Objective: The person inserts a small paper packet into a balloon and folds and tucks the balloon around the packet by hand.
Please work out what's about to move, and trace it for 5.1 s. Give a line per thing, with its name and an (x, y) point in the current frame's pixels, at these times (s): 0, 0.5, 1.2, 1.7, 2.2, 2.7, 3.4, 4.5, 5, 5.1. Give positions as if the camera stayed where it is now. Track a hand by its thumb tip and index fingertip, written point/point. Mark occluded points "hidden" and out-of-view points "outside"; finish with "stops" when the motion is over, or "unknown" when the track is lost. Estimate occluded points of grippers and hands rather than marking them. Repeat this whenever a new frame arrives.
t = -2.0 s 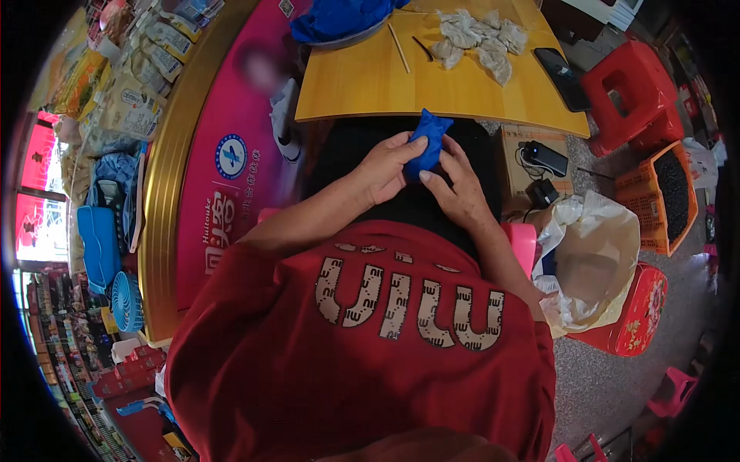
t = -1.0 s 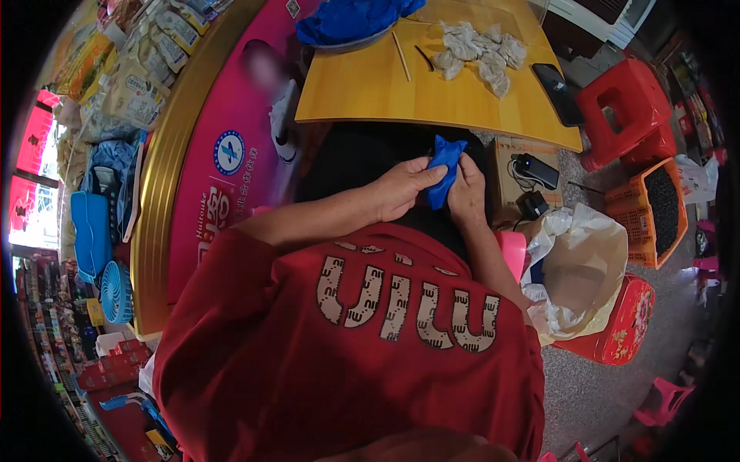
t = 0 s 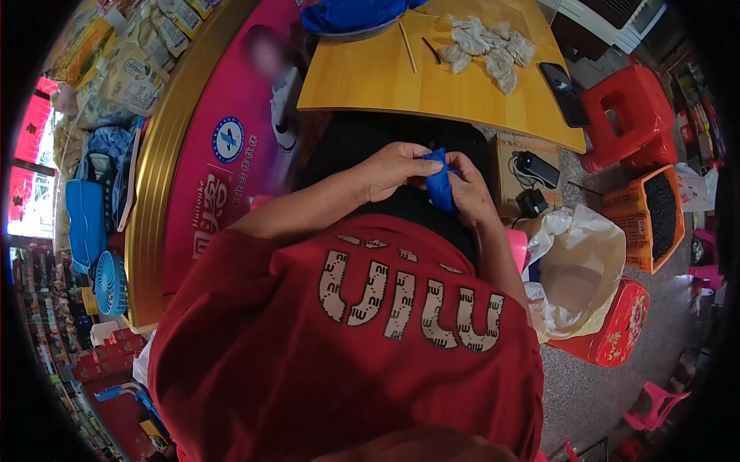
blue balloon: (439, 180) (438, 177) (443, 169) (438, 167) (450, 167) (447, 177) (449, 166) (449, 177) stops
left hand: (441, 165)/(443, 165) (444, 165)/(446, 164) (444, 153)/(451, 160) (440, 148)/(447, 153) (448, 153)/(455, 161) (445, 155)/(453, 167) (448, 159)/(453, 163) (447, 150)/(452, 165) (451, 162)/(453, 169) (451, 161)/(451, 171)
right hand: (440, 169)/(437, 164) (443, 166)/(440, 159) (458, 162)/(465, 136) (451, 162)/(455, 139) (463, 159)/(464, 131) (450, 161)/(445, 151) (452, 161)/(450, 149) (456, 157)/(451, 149) (453, 162)/(446, 155) (454, 161)/(444, 156)

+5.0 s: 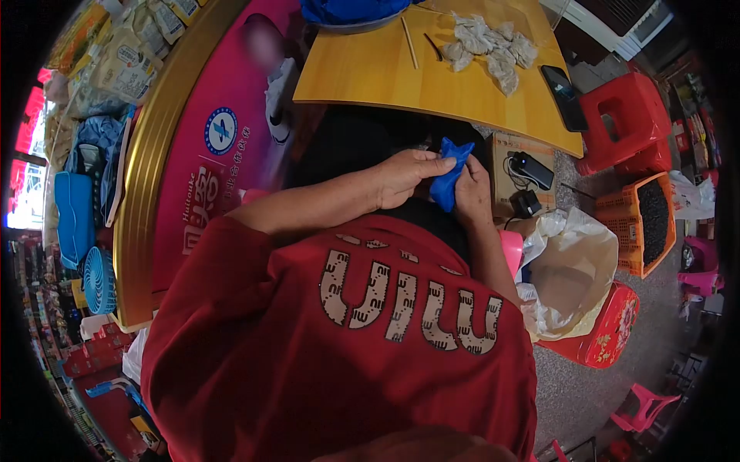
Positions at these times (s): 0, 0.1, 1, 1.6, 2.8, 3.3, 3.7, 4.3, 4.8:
blue balloon: (449, 174) (446, 175) (438, 171) (440, 174) (428, 156) (434, 149) (437, 148) (387, 89) (441, 158)
small paper packet: hidden hidden hidden hidden hidden hidden hidden (429, 176) (447, 176)
left hand: (452, 162)/(453, 169) (452, 161)/(451, 171) (440, 144)/(448, 155) (450, 155)/(451, 162) (426, 159)/(437, 147) (434, 146)/(443, 143) (442, 161)/(441, 154) (391, 87)/(401, 64) (447, 158)/(446, 157)
right hand: (453, 162)/(445, 154) (453, 160)/(444, 155) (447, 163)/(441, 150) (444, 163)/(438, 158) (441, 168)/(441, 163) (428, 178)/(430, 147) (426, 178)/(432, 147) (431, 180)/(423, 170) (458, 162)/(452, 153)

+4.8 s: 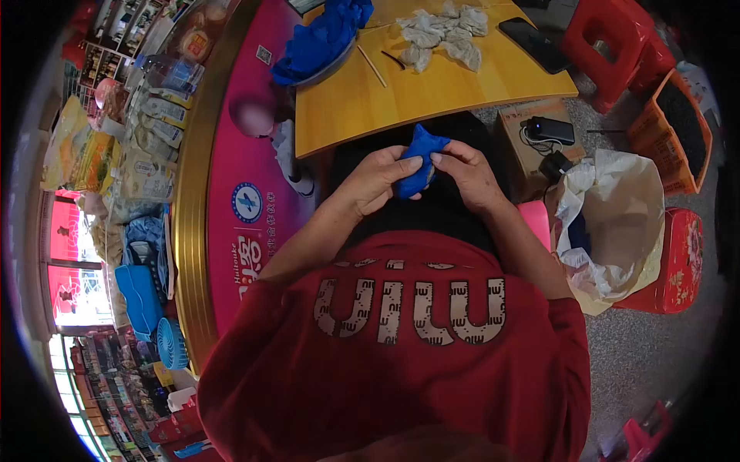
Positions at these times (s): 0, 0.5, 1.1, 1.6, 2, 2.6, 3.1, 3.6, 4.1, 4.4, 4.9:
blue balloon: (419, 161) (427, 171) (427, 186) (416, 177) (418, 174) (410, 173) (415, 169) (394, 155) (406, 160) (396, 158) (390, 154)
left hand: (419, 159)/(425, 157) (429, 169)/(434, 171) (411, 151)/(415, 158) (400, 145)/(410, 148) (407, 149)/(421, 147) (413, 164)/(421, 156) (411, 159)/(421, 155) (396, 145)/(402, 149) (404, 145)/(413, 152) (382, 136)/(407, 148) (374, 134)/(399, 137)
right hand: (435, 157)/(428, 151) (438, 153)/(435, 155) (430, 162)/(427, 167) (429, 163)/(423, 158) (432, 172)/(432, 157) (423, 174)/(435, 157) (417, 166)/(422, 153) (411, 152)/(404, 148) (428, 141)/(421, 141) (423, 148)/(415, 141) (403, 189)/(396, 151)

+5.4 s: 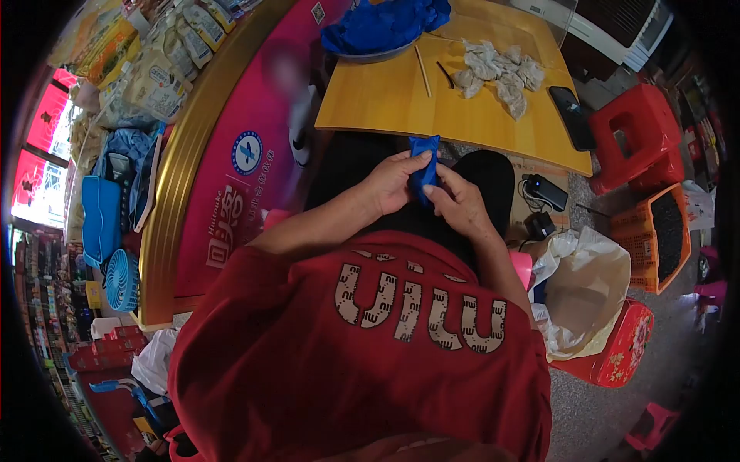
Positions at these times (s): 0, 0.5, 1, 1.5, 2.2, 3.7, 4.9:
blue balloon: (423, 169) (429, 186) (407, 150) (439, 159) (480, 164) hidden hidden
blue balloon: hidden hidden hidden hidden hidden (422, 136) (452, 171)
left hand: (425, 152)/(436, 154) (442, 180)/(445, 179) (395, 128)/(414, 136) (418, 146)/(425, 140) (396, 139)/(410, 153) (430, 156)/(431, 156) (451, 201)/(459, 183)
right hand: (430, 190)/(428, 166) (458, 168)/(454, 174) (436, 176)/(432, 174) (454, 172)/(451, 163) (499, 160)/(495, 155) (447, 170)/(443, 183) (464, 165)/(456, 154)

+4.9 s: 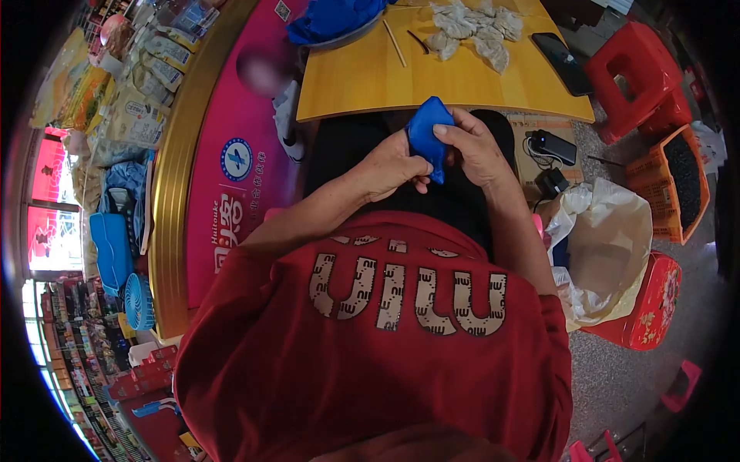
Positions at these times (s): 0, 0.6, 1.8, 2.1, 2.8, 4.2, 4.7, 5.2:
blue balloon: (429, 136) (427, 147) (431, 136) (432, 142) (423, 147) (408, 126) (392, 142) (409, 162)
left hand: (434, 169)/(441, 148) (433, 180)/(441, 161) (437, 167)/(440, 158) (434, 162)/(433, 138) (408, 144)/(407, 132) (391, 133)/(396, 135) (385, 122)/(397, 124) (410, 163)/(408, 162)
right hand: (439, 128)/(431, 118) (433, 138)/(430, 136) (441, 126)/(431, 120) (445, 128)/(439, 120) (433, 136)/(431, 124) (428, 130)/(424, 113) (410, 144)/(411, 153) (428, 128)/(427, 138)

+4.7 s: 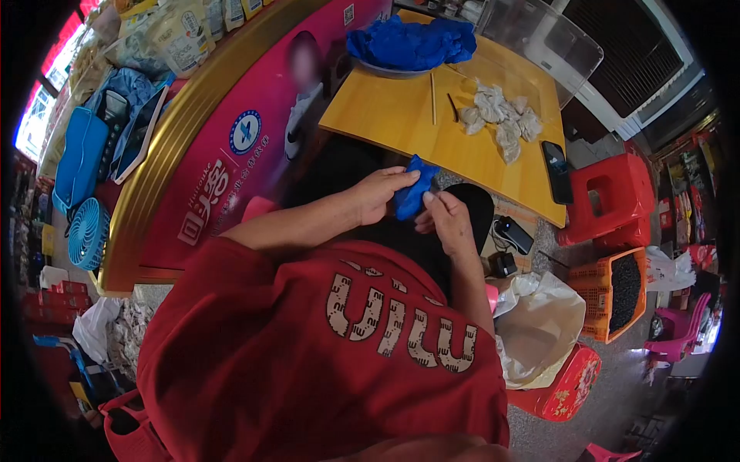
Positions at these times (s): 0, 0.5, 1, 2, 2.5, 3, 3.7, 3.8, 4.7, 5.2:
blue balloon: (413, 188) (417, 211) (416, 195) (411, 195) (402, 187) (410, 188) (419, 188) (419, 186) (417, 192) (428, 205)
left hand: (416, 170)/(422, 175) (421, 212)/(415, 209) (419, 186)/(420, 189) (420, 176)/(427, 186) (408, 155)/(422, 169) (415, 169)/(426, 179) (417, 174)/(428, 183) (420, 181)/(425, 183) (408, 167)/(420, 179) (425, 185)/(431, 197)
right hand: (428, 197)/(423, 204) (444, 189)/(439, 197) (447, 194)/(441, 202) (453, 189)/(444, 187) (409, 209)/(414, 182) (397, 214)/(417, 183) (399, 215)/(422, 177) (405, 213)/(422, 177) (437, 195)/(435, 185) (436, 194)/(436, 183)

